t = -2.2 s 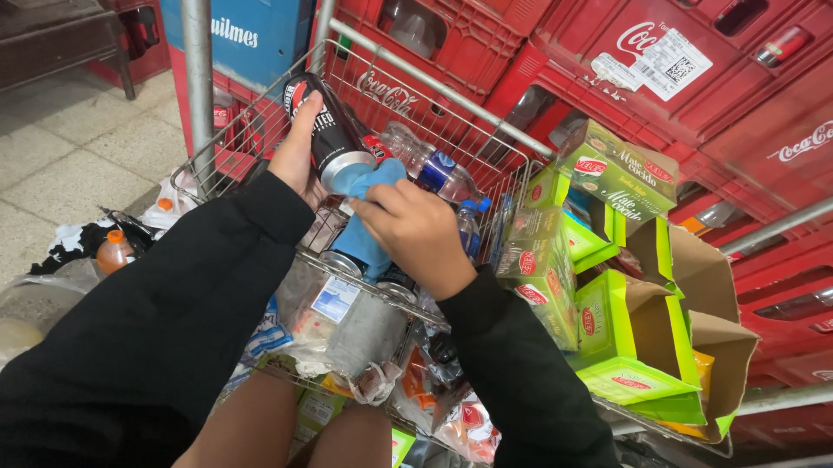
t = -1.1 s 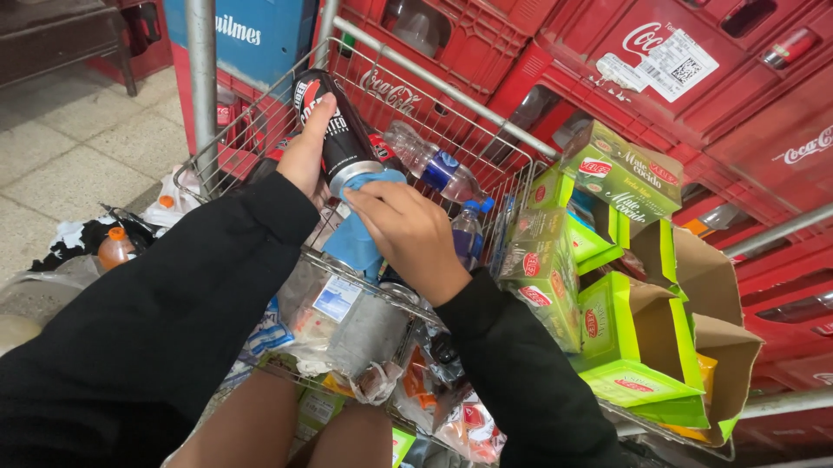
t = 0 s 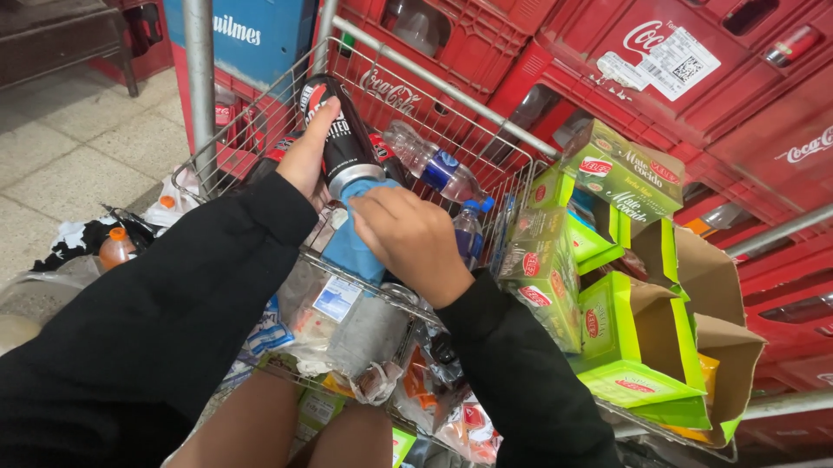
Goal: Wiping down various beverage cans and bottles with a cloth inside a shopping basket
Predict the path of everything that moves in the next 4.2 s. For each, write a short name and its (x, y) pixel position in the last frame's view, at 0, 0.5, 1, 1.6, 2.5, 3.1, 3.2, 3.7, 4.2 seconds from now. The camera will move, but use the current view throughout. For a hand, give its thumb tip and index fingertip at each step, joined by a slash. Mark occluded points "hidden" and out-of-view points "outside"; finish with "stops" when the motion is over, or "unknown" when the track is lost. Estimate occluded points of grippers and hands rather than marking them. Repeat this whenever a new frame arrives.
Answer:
black drink can: (340, 137) (341, 136) (338, 140) (347, 175) (331, 210) (324, 213) stops
blue cleaning cloth: (353, 239) (352, 240) (432, 193) (526, 215) (498, 216) (496, 222) (493, 221) (487, 222) (466, 213)
Coca-Cola bottle with red cap: (273, 156) (273, 156) (273, 156) (273, 156) (273, 156) (305, 147) (307, 147) (348, 113) (397, 128)
left hand: (338, 106)/(354, 134) (346, 104)/(357, 135) (355, 104)/(344, 133) (381, 190)/(328, 168) (331, 184)/(312, 185) (304, 164)/(295, 130) (306, 161)/(296, 134) (345, 145)/(320, 69) (361, 111)/(361, 84)
right hand: (353, 209)/(358, 205) (355, 203)/(354, 201) (503, 149)/(505, 133) (563, 135)/(557, 123) (537, 138)/(532, 135) (532, 141)/(524, 140) (534, 139)/(525, 139) (538, 139)/(529, 140) (530, 137)/(512, 143)

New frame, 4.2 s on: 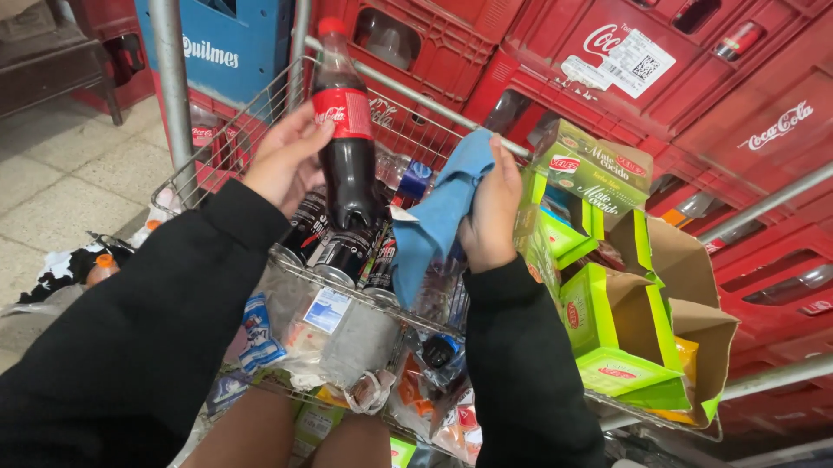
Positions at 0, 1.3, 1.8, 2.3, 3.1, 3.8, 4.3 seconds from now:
blue cleaning cloth: (440, 214) (388, 203) (404, 180) (319, 253) (402, 188) (345, 227) (328, 242)
Coca-Cola bottle with red cap: (344, 133) (332, 194) (314, 181) (329, 166) (311, 183) (309, 165) (323, 165)
left hand: (332, 123)/(332, 99) (380, 161)/(386, 145) (375, 159)/(392, 145) (356, 153)/(364, 144) (367, 166)/(376, 150) (360, 157)/(366, 145) (361, 163)/(371, 149)
right hand: (493, 139)/(477, 145) (372, 173)/(371, 152) (406, 153)/(411, 139) (317, 256)/(300, 251) (397, 149)/(408, 143) (336, 224)/(331, 207) (322, 233)/(313, 229)

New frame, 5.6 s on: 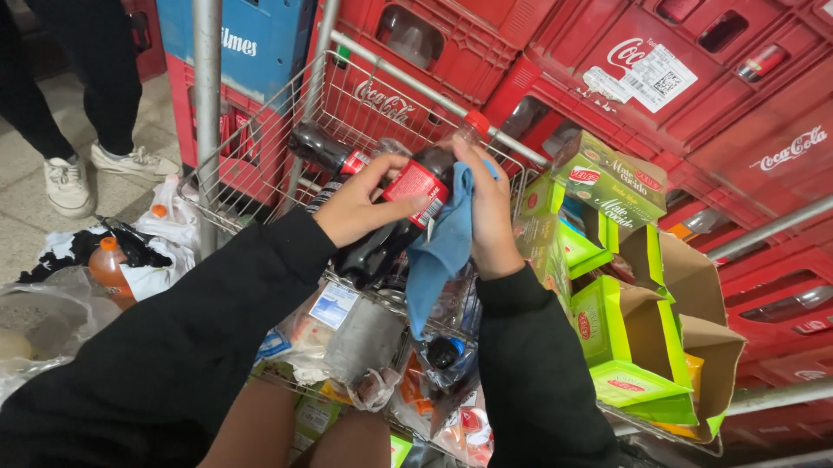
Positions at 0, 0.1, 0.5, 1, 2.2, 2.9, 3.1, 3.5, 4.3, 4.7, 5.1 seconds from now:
blue cleaning cloth: (440, 247) (437, 243) (436, 245) (437, 242) (386, 247) (455, 218) (430, 213) (359, 252) (452, 215) (396, 237) (373, 250)
Coca-Cola bottle with red cap: (411, 198) (411, 198) (411, 202) (410, 206) (401, 173) (410, 199) (399, 191) (389, 160) (411, 202) (397, 169) (388, 161)
left hand: (428, 205)/(419, 169) (434, 222)/(420, 179) (427, 211)/(411, 184) (424, 199)/(425, 181) (380, 158)/(386, 147) (401, 185)/(408, 157) (413, 170)/(417, 144) (382, 139)/(391, 124) (410, 184)/(423, 156) (383, 155)/(394, 138) (377, 144)/(391, 126)
right hand: (454, 140)/(444, 143) (452, 144)/(445, 148) (455, 147)/(451, 162) (452, 147)/(454, 171) (370, 226)/(362, 209) (497, 139)/(505, 126) (442, 166)/(454, 152) (354, 251)/(347, 240) (479, 145)/(489, 137) (391, 211)/(398, 191) (365, 241)/(356, 227)

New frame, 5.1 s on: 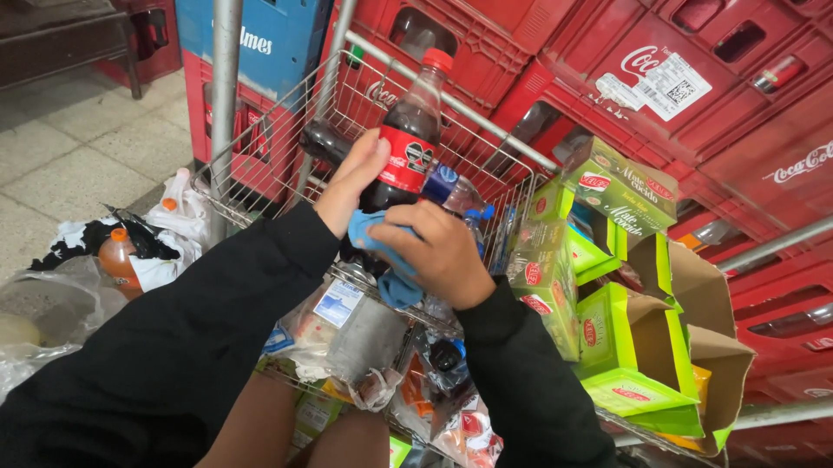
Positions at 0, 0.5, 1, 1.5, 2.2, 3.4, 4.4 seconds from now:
blue cleaning cloth: (385, 250) (461, 225) (454, 255) (459, 259) (488, 194) (423, 230) (388, 245)
Coca-Cola bottle with red cap: (404, 161) (426, 199) (427, 202) (435, 207) (429, 206) (425, 179) (407, 153)
left hand: (393, 144)/(407, 127) (426, 181)/(439, 150) (422, 183)/(440, 157) (445, 238)/(436, 196) (428, 192)/(443, 169) (398, 171)/(416, 159) (374, 150)/(388, 137)
right hand: (378, 240)/(370, 226) (497, 158)/(504, 149) (489, 151)/(456, 134) (486, 153)/(476, 156) (508, 149)/(558, 138) (413, 220)/(409, 198) (375, 248)/(366, 227)

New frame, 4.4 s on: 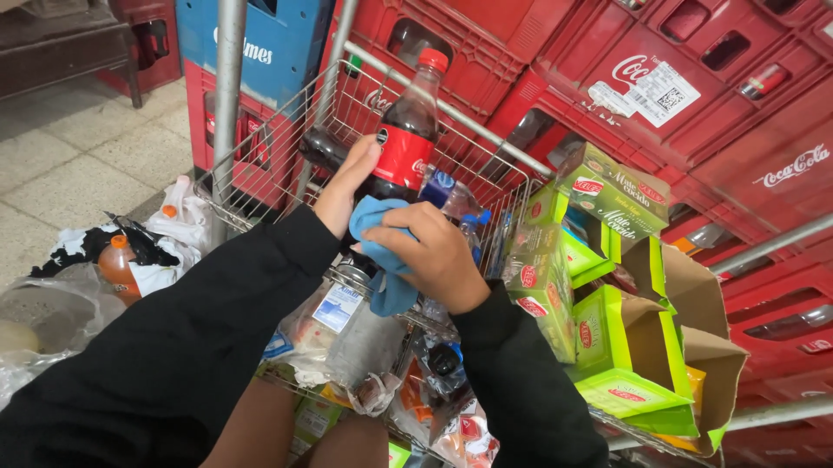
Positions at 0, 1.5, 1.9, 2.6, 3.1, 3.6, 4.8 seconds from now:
blue cleaning cloth: (385, 247) (399, 237) (470, 213) (471, 241) (464, 242) (473, 198) (479, 208)
Coca-Cola bottle with red cap: (402, 159) (414, 174) (422, 205) stops
left hand: (370, 155)/(384, 143) (392, 168)/(412, 150) (415, 189)/(425, 159) (423, 200)/(442, 183) (430, 217)/(438, 181) (415, 193)/(431, 181) (421, 197)/(435, 177)
right hand: (372, 250)/(364, 230) (392, 238)/(387, 217) (482, 165)/(490, 167) (492, 157)/(480, 179) (494, 154)/(490, 191) (469, 162)/(491, 164) (490, 158)/(508, 162)

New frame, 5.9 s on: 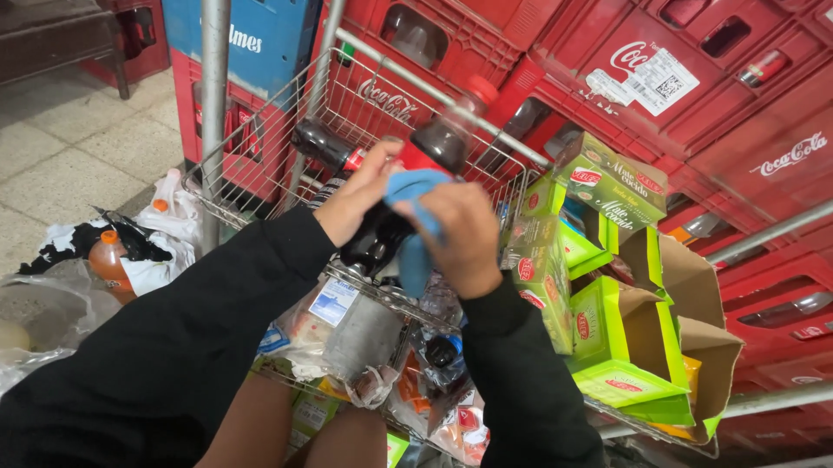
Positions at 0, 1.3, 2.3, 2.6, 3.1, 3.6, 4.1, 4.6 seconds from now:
blue cleaning cloth: (415, 218) (440, 240) (467, 238) (470, 248) (463, 211) (462, 214) (457, 246) (457, 252)
Coca-Cola bottle with red cap: (419, 169) (406, 171) (420, 208) (420, 211) (411, 190) (410, 188) (418, 204) (419, 198)
left hand: (390, 169)/(403, 146) (427, 209)/(416, 151) (419, 233)/(444, 172) (419, 236)/(448, 178) (415, 222)/(427, 151) (422, 220)/(425, 150) (423, 236)/(440, 167) (430, 235)/(437, 164)
right hand: (403, 209)/(417, 198) (469, 194)/(486, 193) (529, 162)/(494, 181) (559, 150)/(505, 195) (491, 165)/(508, 148) (508, 153)/(532, 122) (540, 161)/(515, 199) (540, 149)/(515, 172)

